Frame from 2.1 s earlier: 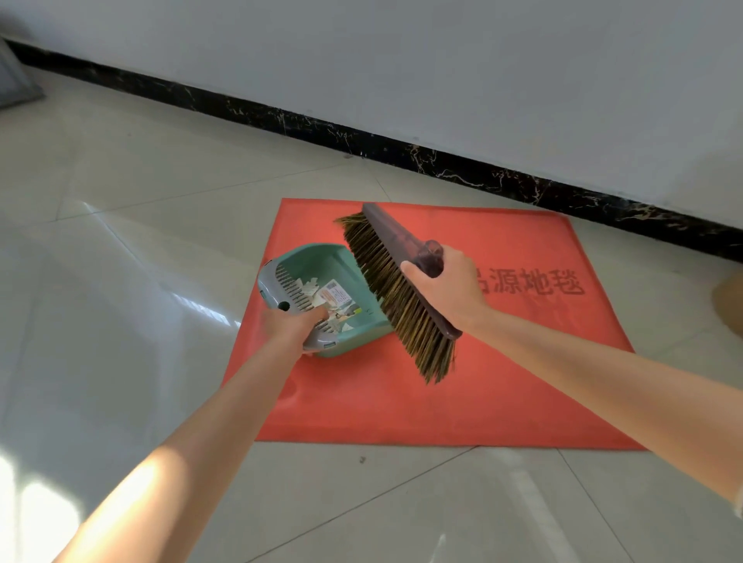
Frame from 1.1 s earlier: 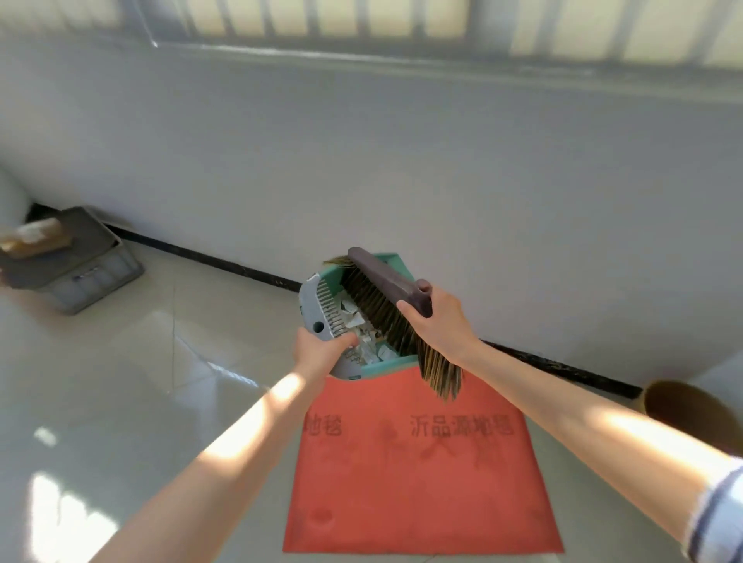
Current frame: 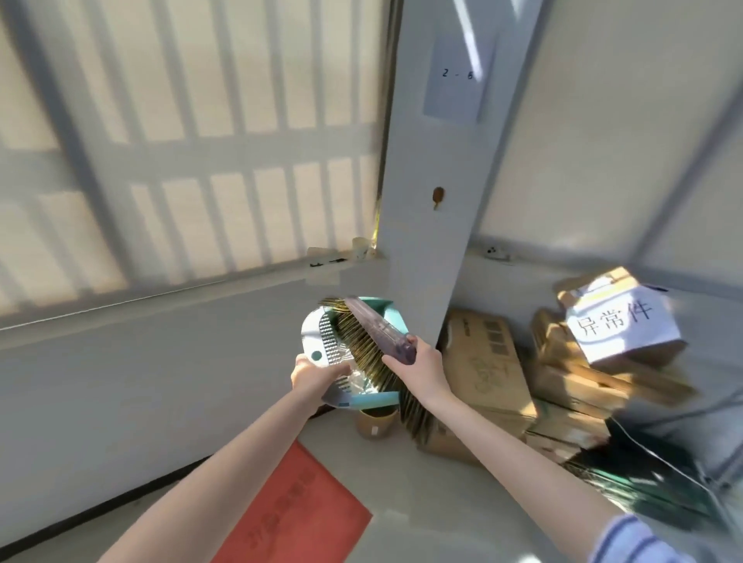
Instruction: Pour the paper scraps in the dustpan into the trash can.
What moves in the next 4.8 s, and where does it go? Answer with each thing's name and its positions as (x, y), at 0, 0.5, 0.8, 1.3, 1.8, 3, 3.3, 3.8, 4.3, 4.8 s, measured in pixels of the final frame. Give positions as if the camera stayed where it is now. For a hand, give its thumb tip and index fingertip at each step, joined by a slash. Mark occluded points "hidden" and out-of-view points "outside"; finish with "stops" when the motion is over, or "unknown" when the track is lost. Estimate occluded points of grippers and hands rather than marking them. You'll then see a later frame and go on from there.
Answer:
green dustpan: (355, 354) (417, 330) (411, 314) (388, 303) (376, 339) (372, 379) (370, 378) (376, 371) stops
brown broom head: (378, 348) (439, 326) (429, 310) (411, 288) (406, 325) (400, 384) (402, 388) (403, 394) stops
pile of white paper scraps: (359, 381) (406, 362) (397, 355) (380, 343) (364, 368) (362, 384) (372, 402) (375, 415) stops
left hand: (351, 366)/(319, 362) (417, 338)/(387, 338) (415, 322)/(391, 325) (389, 311)/(368, 309) (378, 349)/(360, 347) (367, 388)/(359, 379) (363, 387)/(357, 378) (366, 380)/(361, 370) stops
right hand: (381, 357)/(396, 341) (443, 329)/(453, 322) (440, 320)/(447, 315) (415, 287)/(424, 283) (406, 324)/(412, 321) (400, 384)/(406, 380) (403, 388)/(408, 383) (404, 393)/(409, 389) stops

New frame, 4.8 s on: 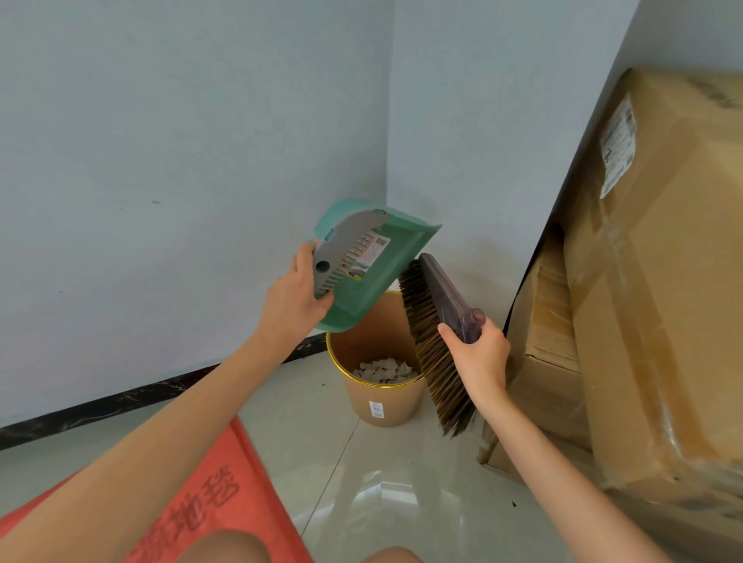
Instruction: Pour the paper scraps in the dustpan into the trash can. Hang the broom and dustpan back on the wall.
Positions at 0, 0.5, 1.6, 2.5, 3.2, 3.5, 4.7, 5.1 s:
green dustpan: (369, 260) (359, 280) outside hidden outside outside outside outside
brown broom head: (442, 331) (439, 338) outside hidden hidden hidden hidden hidden
left hand: (329, 290)/(314, 252) (325, 307)/(306, 273) outside unknown
right hand: (443, 321)/(465, 314) (439, 328)/(456, 327) outside unknown

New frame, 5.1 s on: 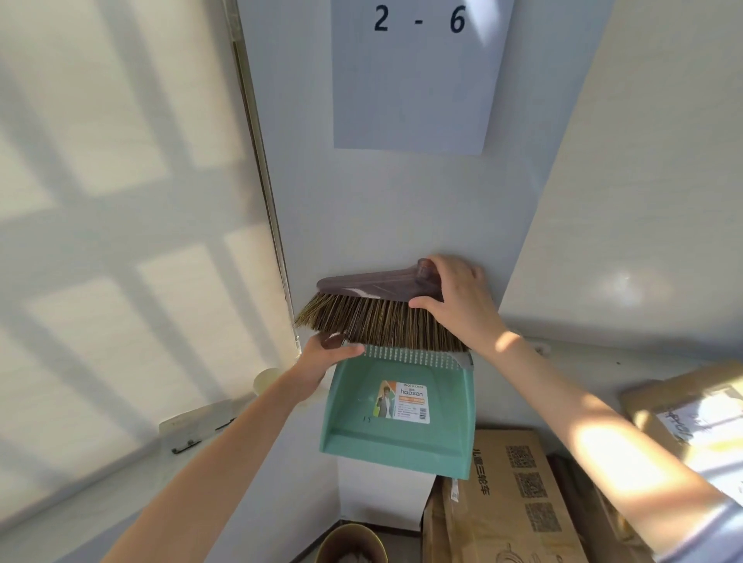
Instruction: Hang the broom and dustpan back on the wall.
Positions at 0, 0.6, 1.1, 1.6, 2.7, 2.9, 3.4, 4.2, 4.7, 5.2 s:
brown broom head: (395, 306) (392, 290) (396, 294) (398, 295) (405, 302) (404, 302) (390, 290) (395, 291) (399, 291) (406, 296)
left hand: (369, 349)/(350, 338) (339, 323)/(335, 329) (351, 320)/(345, 323) (351, 321)/(344, 324) (357, 322)/(352, 329) (353, 319)/(344, 320) (336, 313)/(334, 313) (335, 327)/(329, 329) (309, 315)/(291, 321) (337, 337)/(321, 294)
right hand: (409, 300)/(427, 264) (407, 287)/(422, 245) (415, 289)/(433, 241) (423, 295)/(436, 244) (432, 303)/(448, 260) (436, 303)/(450, 261) (424, 289)/(439, 250) (426, 297)/(443, 251) (415, 306)/(449, 252) (370, 339)/(385, 271)

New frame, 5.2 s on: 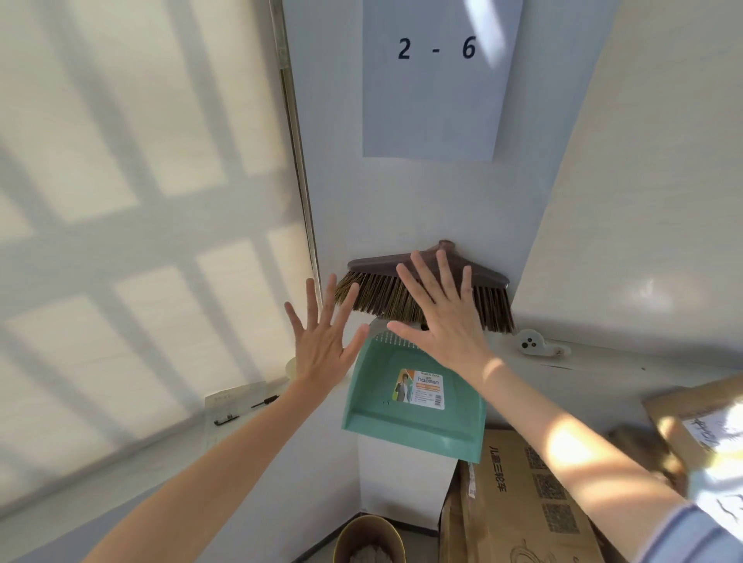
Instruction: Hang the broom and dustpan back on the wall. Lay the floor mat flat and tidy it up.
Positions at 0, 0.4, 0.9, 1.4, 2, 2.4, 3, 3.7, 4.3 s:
left hand: (361, 322)/(349, 285) (340, 358)/(324, 319) (255, 557)/(207, 505) outside unknown
right hand: (390, 323)/(405, 264) (370, 368)/(379, 308) outside/(302, 469) outside unknown

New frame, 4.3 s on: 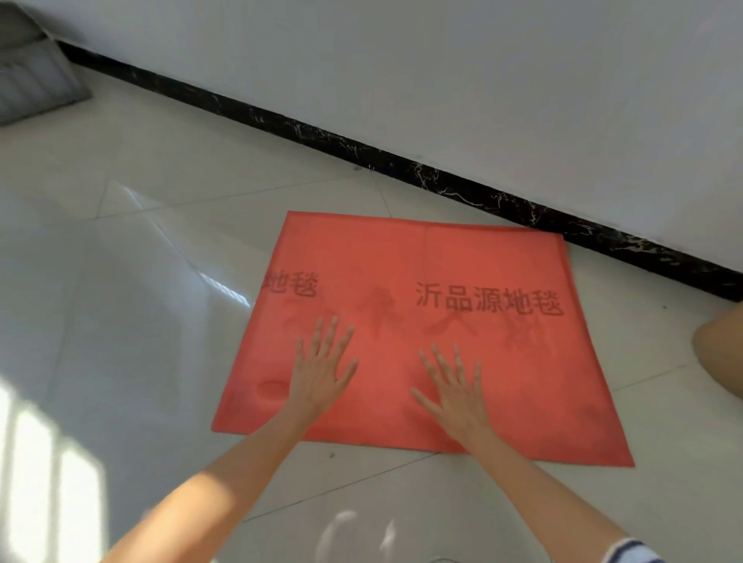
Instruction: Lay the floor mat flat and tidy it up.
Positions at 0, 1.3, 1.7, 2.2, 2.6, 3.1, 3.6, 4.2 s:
red floor mat: (423, 325) (418, 328) (366, 332) (267, 342) (266, 331) (265, 318) (260, 300) (260, 286)
left hand: (354, 361)/(349, 329) (264, 318)/(251, 312) (192, 328)/(181, 323) (64, 376)/(47, 374) unknown
right hand: (414, 389)/(422, 354) (423, 389)/(436, 355) (411, 356)/(429, 318) (331, 342)/(350, 300) (368, 284)/(414, 257) (379, 279)/(403, 286) (390, 263)/(403, 262) (384, 245)/(397, 244)

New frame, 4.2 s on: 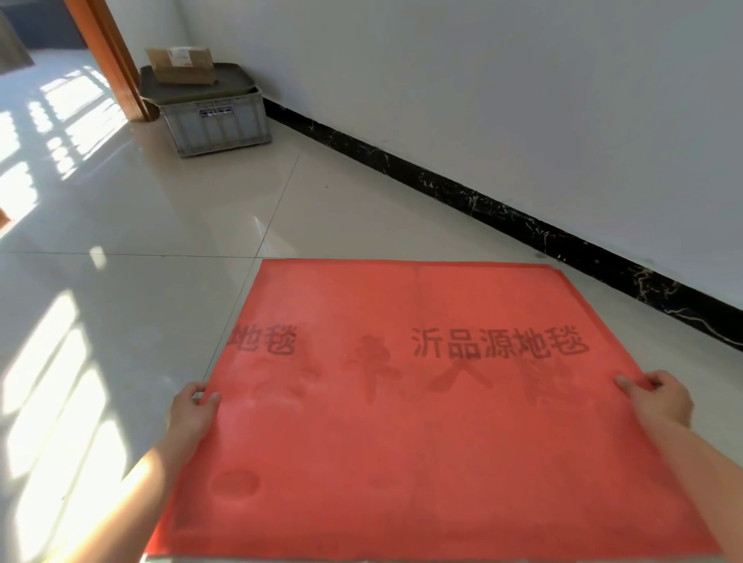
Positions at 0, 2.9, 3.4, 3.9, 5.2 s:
red floor mat: (418, 385) (428, 363) stops
left hand: (217, 398)/(213, 394) (167, 463)/(133, 461) (169, 469)/(129, 468) (180, 486)/(143, 470) (264, 251)/(243, 244)
right hand: (612, 379)/(634, 385) (193, 464)/(193, 429) (190, 461)/(189, 431) (192, 478)/(199, 443) (275, 243)/(286, 231)

